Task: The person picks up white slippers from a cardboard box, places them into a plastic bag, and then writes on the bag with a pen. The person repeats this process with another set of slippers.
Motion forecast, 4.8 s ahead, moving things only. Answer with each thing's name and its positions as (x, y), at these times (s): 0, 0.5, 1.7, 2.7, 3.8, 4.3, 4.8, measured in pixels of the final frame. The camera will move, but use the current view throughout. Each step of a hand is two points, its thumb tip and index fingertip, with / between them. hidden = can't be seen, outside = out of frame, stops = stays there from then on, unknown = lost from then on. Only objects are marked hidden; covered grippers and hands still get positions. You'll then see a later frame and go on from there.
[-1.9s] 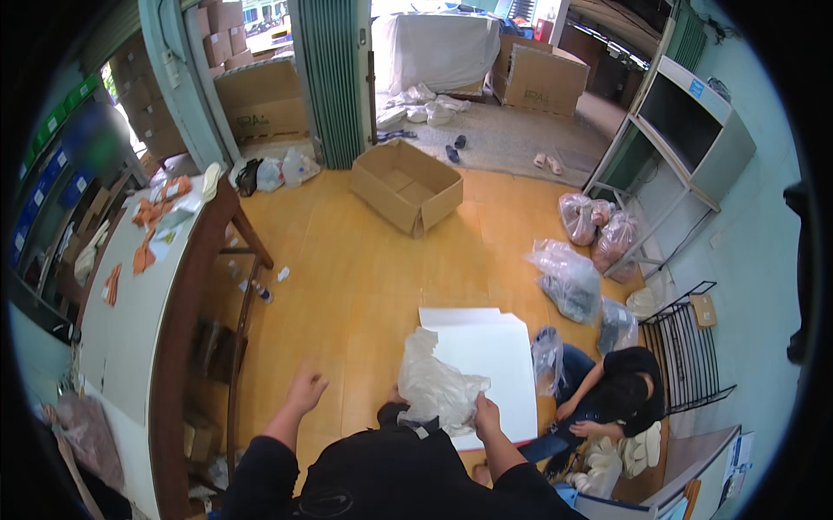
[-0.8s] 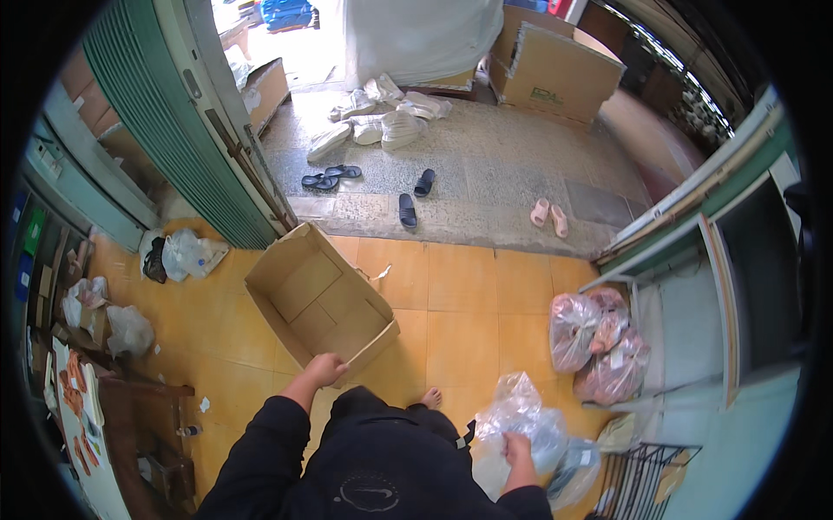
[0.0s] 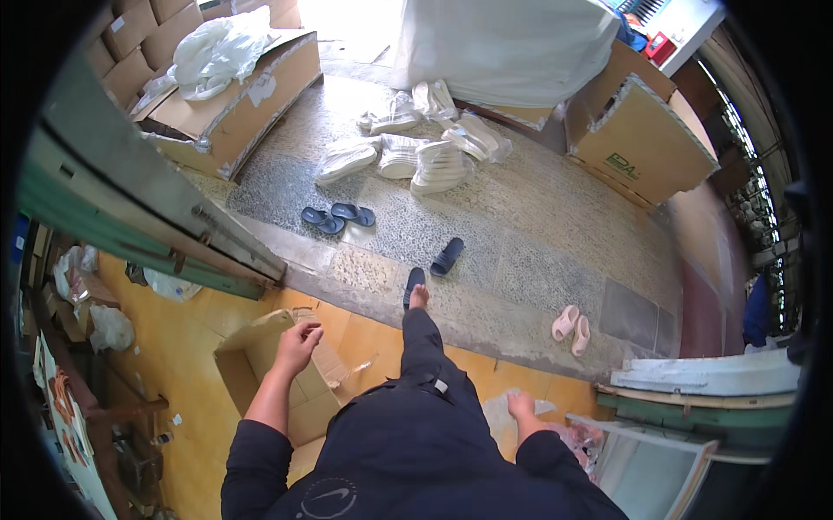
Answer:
clear plastic bag with label: (508, 411) (488, 200) (432, 191) (388, 87) (440, 248) (440, 411) (424, 518)
left hand: (317, 337)/(316, 333) (279, 312)/(281, 320) (287, 169)/(282, 178) (393, 89)/(399, 104) (493, 209)/(498, 217) (463, 421)/(465, 416) outside/(419, 519)
right hand: (509, 393)/(513, 396) (457, 162)/(461, 170) (459, 211)/(462, 219) (342, 69)/(349, 73) (412, 282)/(427, 293) (393, 430)/(394, 441) (314, 354)/(317, 343)

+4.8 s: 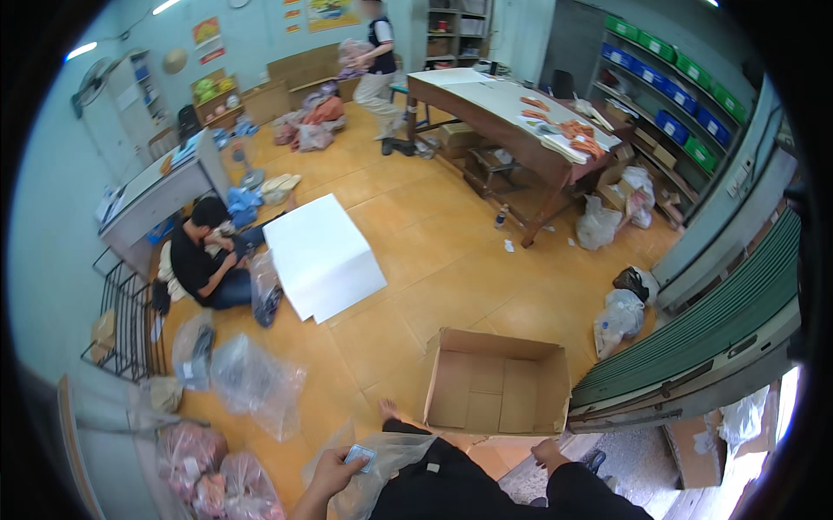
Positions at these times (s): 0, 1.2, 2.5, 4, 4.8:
clear plastic bag with label: (371, 468) (432, 140) (300, 99) (176, 122) (155, 144)
grey desk drawer: hidden hidden hidden (154, 123) (133, 180)
left hand: (368, 460)/(369, 460) (427, 129)/(428, 136) (291, 99)/(294, 101) (175, 118)/(175, 120) (159, 139)/(159, 142)
right hand: (531, 448)/(535, 453) (486, 274)/(489, 281) (358, 117)/(360, 119) (198, 127)/(199, 128) (137, 198)/(139, 200)

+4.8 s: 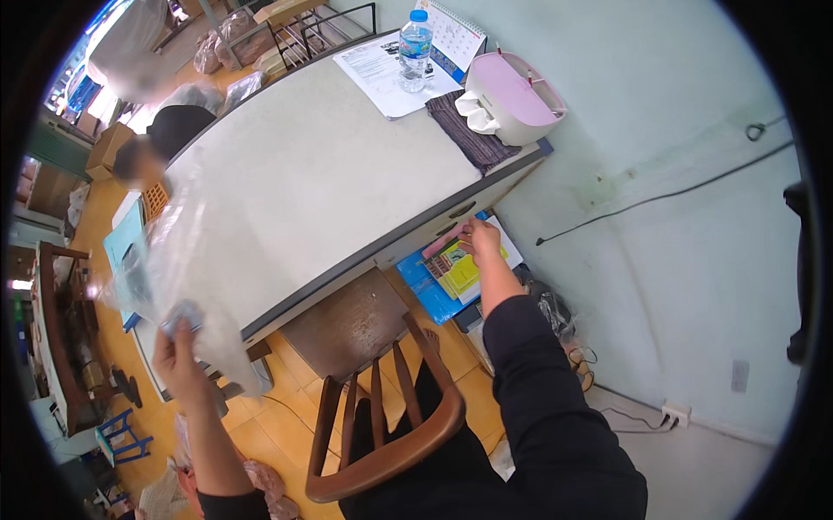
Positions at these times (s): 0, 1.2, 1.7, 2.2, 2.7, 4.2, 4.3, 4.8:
clear plastic bag with label: (182, 279) (319, 214) (313, 221) (328, 211) (319, 216) stops
blue pen: hidden (440, 275) (465, 250) (445, 219) (417, 184) (403, 195) stops
grey desk drawer: (458, 214) (472, 253) stops
left hand: (182, 321)/(184, 308) (353, 230)/(350, 223) (360, 229)/(361, 216) (359, 216)/(357, 206) (372, 228)/(370, 213) (380, 232)/(370, 211) stops
right hand: (470, 219)/(469, 223) (467, 255)/(465, 255) (492, 248)/(487, 245) (446, 227)/(445, 218) (400, 196)/(395, 196) (387, 210)/(389, 209) stops

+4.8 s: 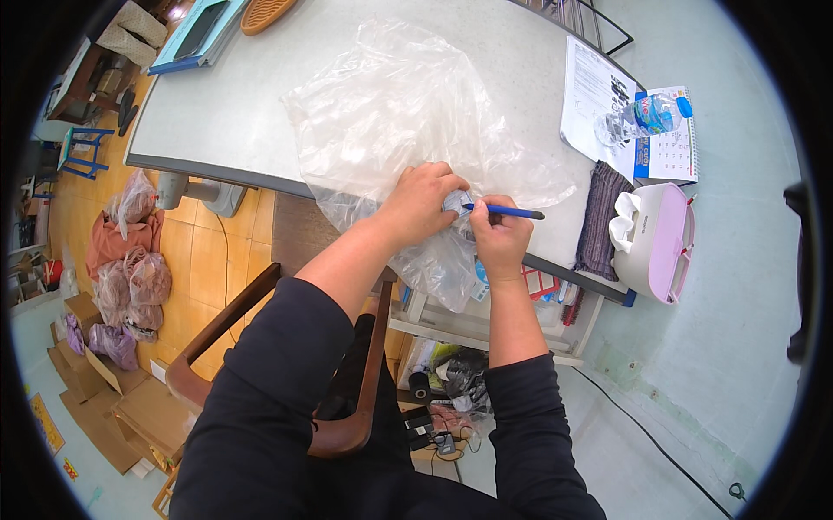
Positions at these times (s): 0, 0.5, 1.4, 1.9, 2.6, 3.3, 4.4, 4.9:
clear plastic bag with label: (410, 143) (408, 142) (295, 201) (98, 294) (177, 396) (89, 334) (118, 70) (151, 14)
blue pen: (505, 211) (511, 210) (535, 308) (483, 299) hidden hidden hidden hidden
grey desk drawer: (484, 311) (484, 311) (484, 311) (484, 311) (458, 260) hidden hidden hidden
left hand: (452, 214)/(463, 188) (451, 213)/(462, 188) (247, 239)/(250, 190) (72, 347)/(62, 332) (161, 400)/(156, 395) (80, 328)/(77, 318) (92, 100)/(97, 100) (130, 31)/(132, 32)
right hand: (478, 204)/(480, 205) (485, 202)/(486, 203) (523, 318)/(537, 285) (483, 326)/(490, 315) (512, 262)/(520, 263) (153, 266)/(158, 261) (140, 45)/(141, 53) (179, 23)/(184, 27)

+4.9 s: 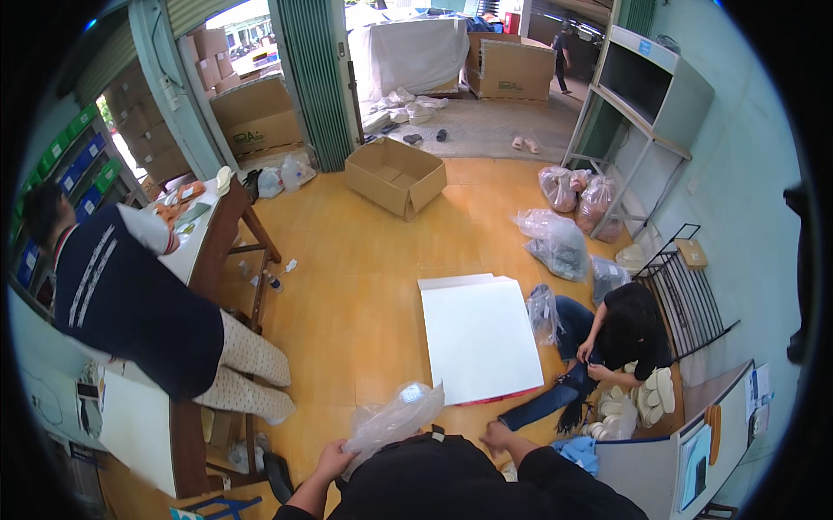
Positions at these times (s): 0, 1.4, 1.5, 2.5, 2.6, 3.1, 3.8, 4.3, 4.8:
clear plastic bag with label: (394, 420) (451, 114) (452, 114) (441, 100) (445, 102) hidden hidden hidden (435, 105)
left hand: (355, 449)/(354, 447) (441, 100)/(439, 100) (442, 99)/(440, 99) (431, 86)/(428, 85) (435, 89)/(431, 90) unknown
right hand: (480, 440)/(488, 442) (526, 203)/(524, 208) (526, 210)/(523, 215) (512, 111)/(512, 115) (510, 119)/(510, 123) (421, 131)/(418, 135) (444, 120)/(443, 124) (459, 115)/(456, 120) (458, 124)/(455, 128)

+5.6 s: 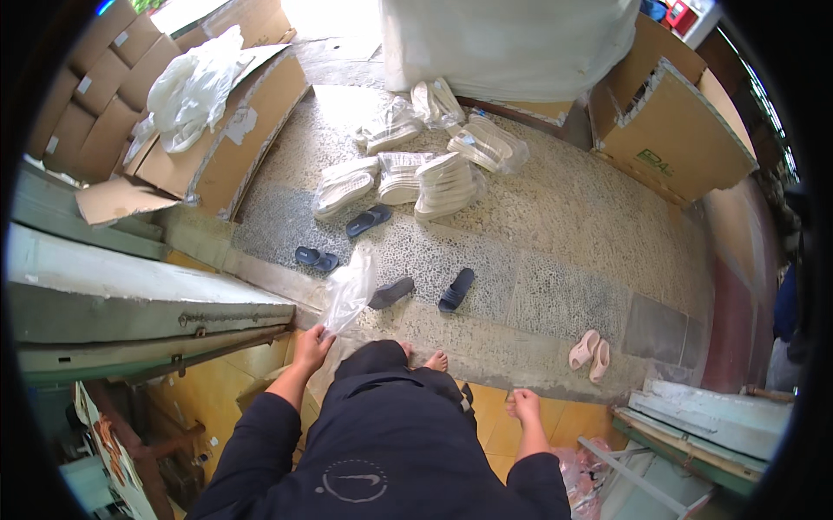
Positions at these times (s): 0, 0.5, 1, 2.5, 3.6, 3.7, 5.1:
clear plastic bag with label: (349, 289) (307, 329) (267, 261) (287, 44) (299, 38) (299, 35) outside
left hand: (334, 337)/(326, 336) (323, 324)/(318, 316) (251, 236)/(248, 243) (287, 34)/(286, 42) (294, 36)/(294, 38) (294, 33)/(295, 35) outside
right hand: (513, 390)/(510, 394) (494, 318)/(496, 321) (417, 228)/(419, 233) (381, 46)/(382, 51) (376, 15)/(377, 17) (377, 15)/(378, 18) outside

